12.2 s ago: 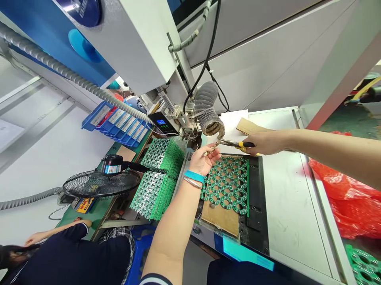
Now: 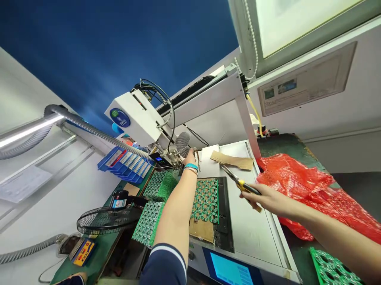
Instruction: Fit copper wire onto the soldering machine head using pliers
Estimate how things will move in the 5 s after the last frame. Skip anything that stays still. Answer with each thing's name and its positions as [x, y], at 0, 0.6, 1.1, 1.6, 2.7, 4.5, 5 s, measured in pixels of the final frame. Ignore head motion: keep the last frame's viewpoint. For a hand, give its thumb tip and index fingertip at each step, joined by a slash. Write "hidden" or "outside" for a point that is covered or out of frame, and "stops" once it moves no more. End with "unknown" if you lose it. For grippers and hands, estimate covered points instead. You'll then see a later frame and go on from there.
yellow-handled pliers: [239, 183] [206, 160] [208, 159] [214, 160] [201, 149] hidden hidden
loop of gray-coated hose wire: [197, 158] [198, 159] [199, 160] [200, 159] [202, 162] [209, 162] [207, 160]
left hand: [191, 147]/[191, 153] [189, 147]/[193, 154] [190, 148]/[193, 154] [190, 149]/[194, 154] [194, 151]/[195, 153] [206, 158]/[204, 162] [205, 156]/[204, 161]
right hand: [237, 193]/[241, 198] [203, 162]/[204, 164] [205, 164]/[208, 166] [217, 171]/[217, 169] [200, 154]/[201, 150] unknown

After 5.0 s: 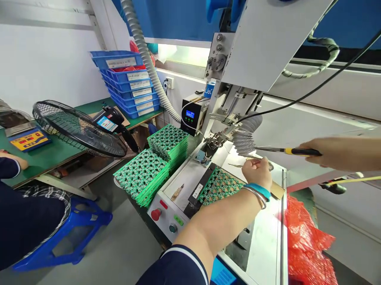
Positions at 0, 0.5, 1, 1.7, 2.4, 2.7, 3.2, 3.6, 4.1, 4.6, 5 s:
yellow-handled pliers: hidden [273, 183] [259, 171] [257, 165] [256, 159] [256, 159] [256, 160] [256, 162] [259, 162] [257, 157] [258, 164]
loop of gray-coated hose wire: [266, 164] [254, 154] [262, 145] [261, 140] [262, 141] [261, 142] [258, 142] [258, 144] [259, 143] stops
left hand: [265, 156]/[262, 162] [241, 151]/[243, 149] [245, 149]/[244, 151] [246, 149]/[244, 151] [254, 144]/[247, 141] [254, 144]/[246, 141] [254, 146]/[246, 142] [254, 146]/[246, 142] [256, 145]/[247, 143] [265, 154]/[258, 159] [259, 154]/[266, 162]

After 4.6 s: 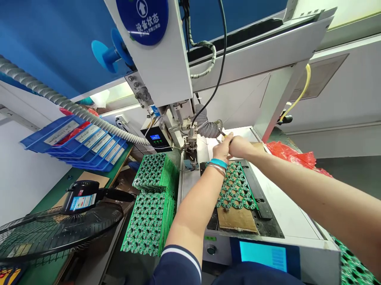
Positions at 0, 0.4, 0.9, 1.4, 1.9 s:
yellow-handled pliers: [226, 137] [231, 142] [224, 145] stops
left hand: [229, 132]/[228, 138] [225, 134]/[234, 137] [231, 149]/[231, 146] [228, 150]/[230, 145] [225, 150]/[226, 144]
right hand: [227, 147]/[228, 146] [230, 154]/[230, 147] [227, 144]/[227, 142] [220, 130]/[222, 134] [220, 131]/[221, 134]

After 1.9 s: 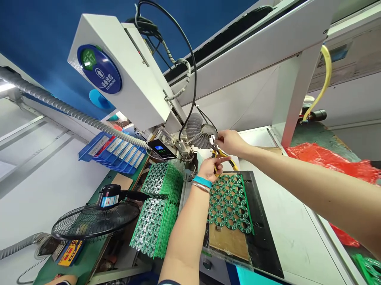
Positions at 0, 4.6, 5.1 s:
loop of gray-coated hose wire: [209, 131] [219, 129] [220, 134]
left hand: [221, 161]/[223, 156] [230, 153]/[224, 154] [231, 155]/[226, 156]

